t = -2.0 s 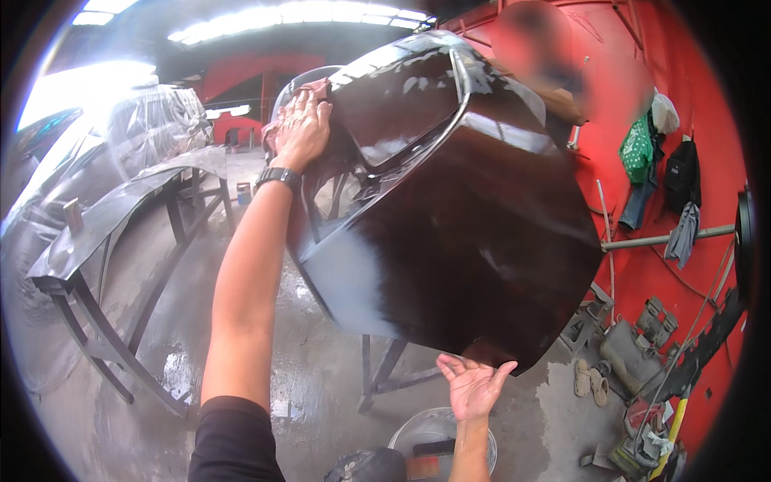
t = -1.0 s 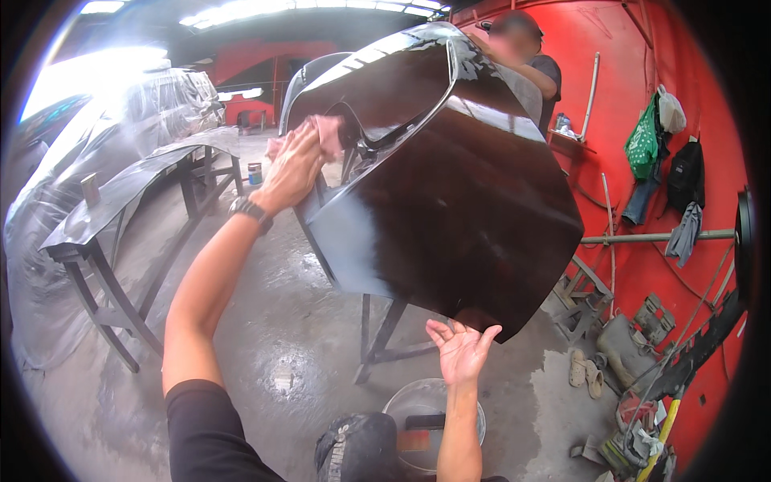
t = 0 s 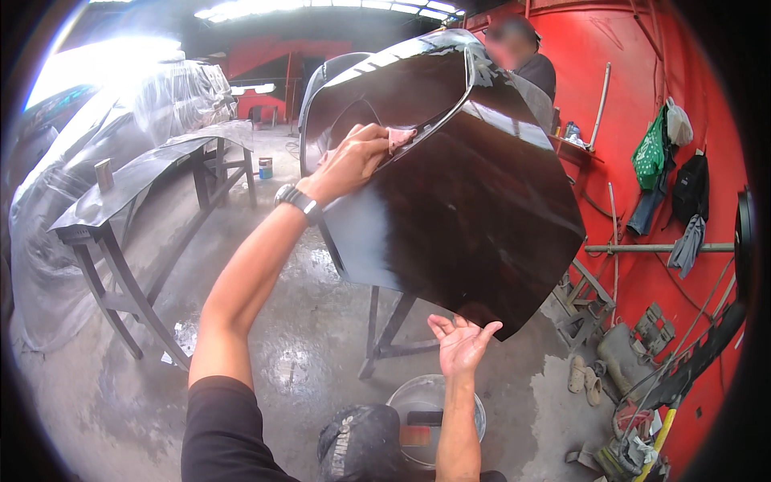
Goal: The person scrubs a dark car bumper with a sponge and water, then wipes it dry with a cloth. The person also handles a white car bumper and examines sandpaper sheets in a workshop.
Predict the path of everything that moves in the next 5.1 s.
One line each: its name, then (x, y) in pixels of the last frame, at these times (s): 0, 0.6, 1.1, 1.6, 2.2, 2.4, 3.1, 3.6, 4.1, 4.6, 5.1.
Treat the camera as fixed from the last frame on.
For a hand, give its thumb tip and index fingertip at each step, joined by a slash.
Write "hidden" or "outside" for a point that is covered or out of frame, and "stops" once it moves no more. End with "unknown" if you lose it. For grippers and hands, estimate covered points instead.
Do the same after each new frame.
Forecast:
pink cloth: (388, 140) (441, 85) (322, 134) (330, 259) (325, 220) (365, 242) (504, 372) (473, 413) (516, 397) (658, 354) (646, 288)
left hand: (381, 153)/(387, 148) (452, 92)/(457, 79) (330, 147)/(316, 129) (345, 254)/(323, 236) (347, 241)/(338, 215) (393, 259)/(383, 231) (504, 388)/(510, 369) (462, 397)/(460, 407) (515, 380)/(526, 396) (665, 391)/(644, 388) (658, 284)/(651, 312)
right hand: (505, 325)/(457, 309) (505, 327)/(456, 314) (510, 322)/(468, 306) (509, 319)/(465, 307) (507, 323)/(458, 304) (515, 329)/(459, 310) (512, 403)/(498, 385) (487, 409)/(487, 408) (519, 394)/(526, 388) (661, 365)/(663, 325) (658, 309)/(656, 305)

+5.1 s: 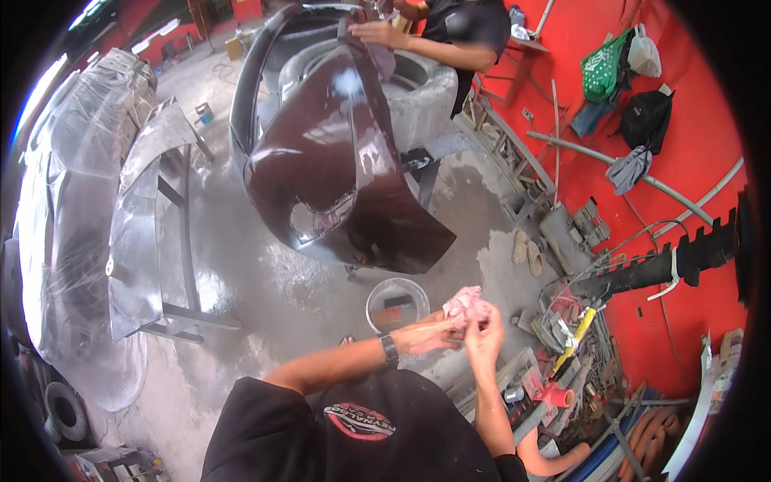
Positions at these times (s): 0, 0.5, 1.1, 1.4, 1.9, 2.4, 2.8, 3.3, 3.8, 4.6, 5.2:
pink cloth: (466, 306) (448, 326) (490, 282) (498, 310) (514, 296) (508, 293) (424, 302) (368, 271) (389, 261) (390, 175) (357, 65)
left hand: (460, 318)/(470, 316) (459, 354)/(448, 349) (490, 305)/(483, 302) (502, 337)/(492, 326) (512, 297)/(509, 290) (506, 292)/(511, 278) (418, 303)/(417, 296) (358, 302)/(359, 276) (381, 253)/(389, 243) (240, 234)/(258, 245) unknown
right hand: (470, 319)/(475, 312) (456, 333)/(449, 318) (494, 295)/(505, 276) (496, 313)/(499, 303) (518, 294)/(521, 291) (497, 296)/(502, 284) (443, 289)/(433, 290) (392, 254)/(372, 257) (398, 275)/(393, 248) (373, 170)/(396, 155) (334, 65)/(358, 59)

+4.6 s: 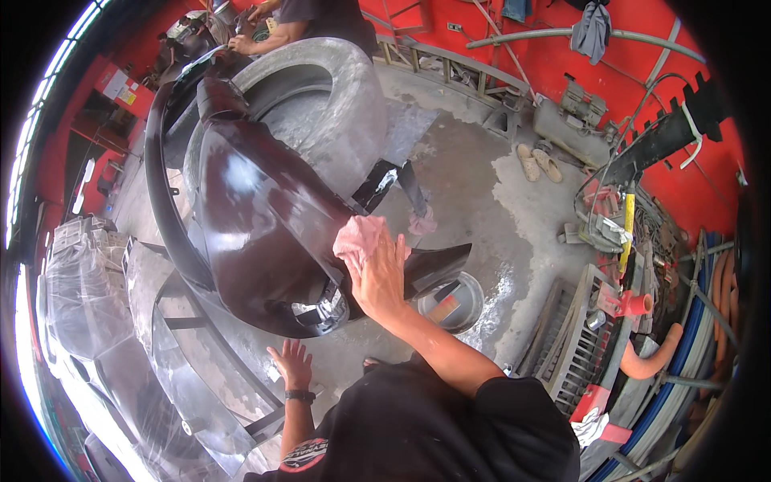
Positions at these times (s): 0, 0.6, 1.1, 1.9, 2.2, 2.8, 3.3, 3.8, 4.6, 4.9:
pink cloth: (363, 242) (239, 134) (231, 146) (228, 159) (261, 287) (308, 248) (272, 242) (251, 228) (304, 312) (241, 234)
right hand: (341, 247)/(354, 216) (215, 157)/(236, 124) (226, 168)/(221, 135) (225, 179)/(213, 150) (273, 301)/(255, 287) (300, 258)/(329, 231) (258, 268)/(260, 231) (245, 237)/(231, 202) (304, 332)/(292, 310) (230, 241)/(226, 214)

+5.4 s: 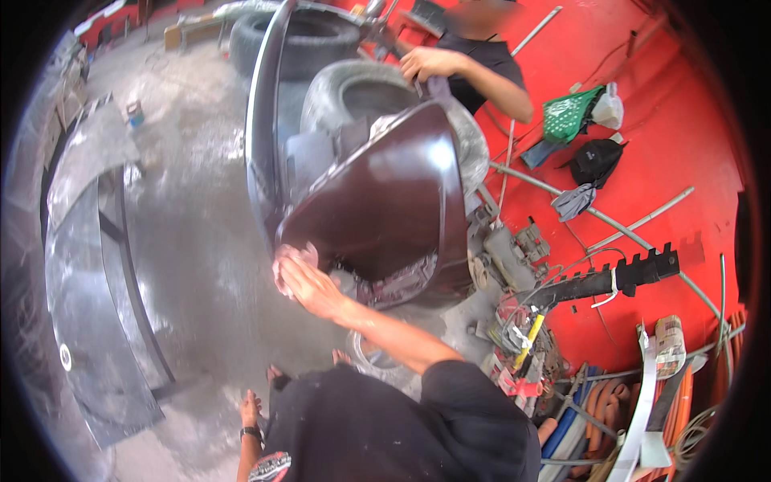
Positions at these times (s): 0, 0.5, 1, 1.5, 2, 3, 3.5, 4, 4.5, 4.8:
pink cloth: (295, 265) (455, 296) (479, 258) (483, 240) (499, 240) (493, 147) (452, 224) (385, 139) (420, 256) (395, 294)
dark car bumper with grey primer: (367, 199) (367, 199) (407, 164) (424, 174) (440, 175) stops
left hand: (249, 388)/(255, 393) (253, 273)/(271, 271) (318, 276)/(321, 268) (410, 283)/(390, 267) (374, 281)/(373, 273) (269, 421)/(271, 428) (268, 390)/(269, 394) (273, 410)/(279, 416) (285, 409)/(289, 412) (300, 423)/(304, 427)
right hand: (286, 291)/(280, 270) (459, 277)/(457, 271) (493, 221)/(487, 222) (498, 211)/(487, 217) (523, 218)/(510, 219) (483, 138)/(488, 131) (446, 242)/(457, 219) (388, 158)/(375, 134) (422, 281)/(413, 267) (409, 312)/(397, 298)

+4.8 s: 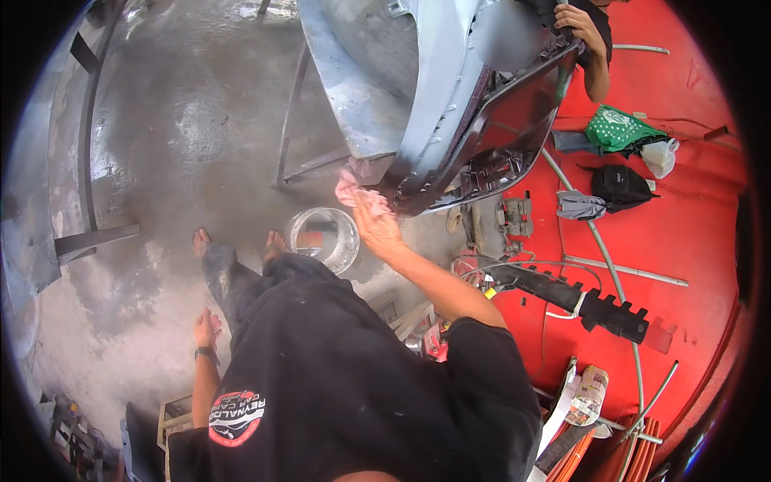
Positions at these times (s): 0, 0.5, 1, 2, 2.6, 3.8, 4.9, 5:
pink cloth: (360, 195) (390, 99) (431, 81) (510, 50) (497, 80) (453, 87) (497, 132) (495, 141)
left hand: (205, 308)/(210, 312) (204, 301)/(206, 306) (171, 275)/(173, 286) (166, 261)/(168, 269) (170, 262)/(173, 271) (172, 255)/(168, 259) (166, 264)/(163, 270) (170, 259)/(168, 265)
right hand: (368, 223)/(361, 201) (404, 155)/(403, 125) (478, 98)/(488, 76) (554, 49)/(556, 45) (533, 67)/(546, 66) (478, 110)/(505, 98) (511, 169)/(515, 156) (497, 185)/(504, 171)

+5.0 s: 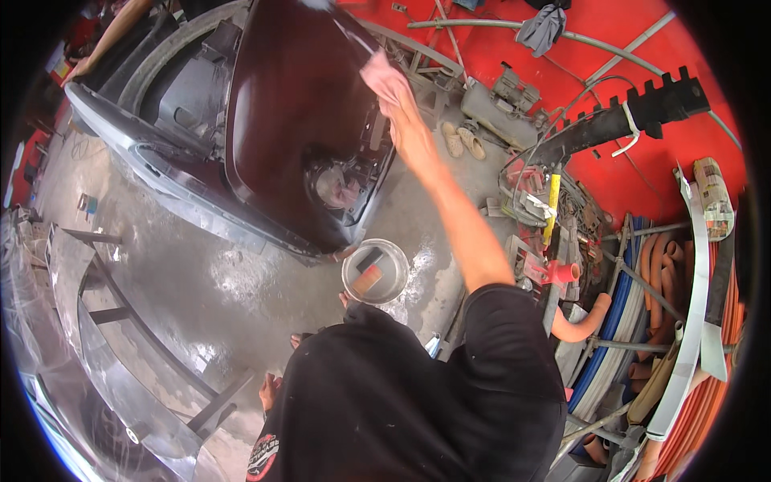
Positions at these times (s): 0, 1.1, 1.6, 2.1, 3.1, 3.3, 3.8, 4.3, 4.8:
pink cloth: (382, 77) (380, 267) (380, 267) (380, 267) (380, 267) (380, 267) hidden hidden hidden
left hand: (270, 374)/(275, 378) (262, 359)/(265, 359) (295, 409)/(298, 407) (237, 371)/(246, 368) (113, 243)/(124, 244) (130, 239)/(137, 248) (120, 221)/(124, 229) (66, 136)/(72, 120) (60, 118)/(67, 88)
right hand: (397, 121)/(388, 104) (420, 315)/(425, 312) (382, 346)/(391, 342) (361, 326)/(371, 324) (185, 266)/(205, 282) (116, 220)/(131, 223) (85, 186)/(95, 176) (73, 176)/(85, 166) (73, 167)/(86, 155)

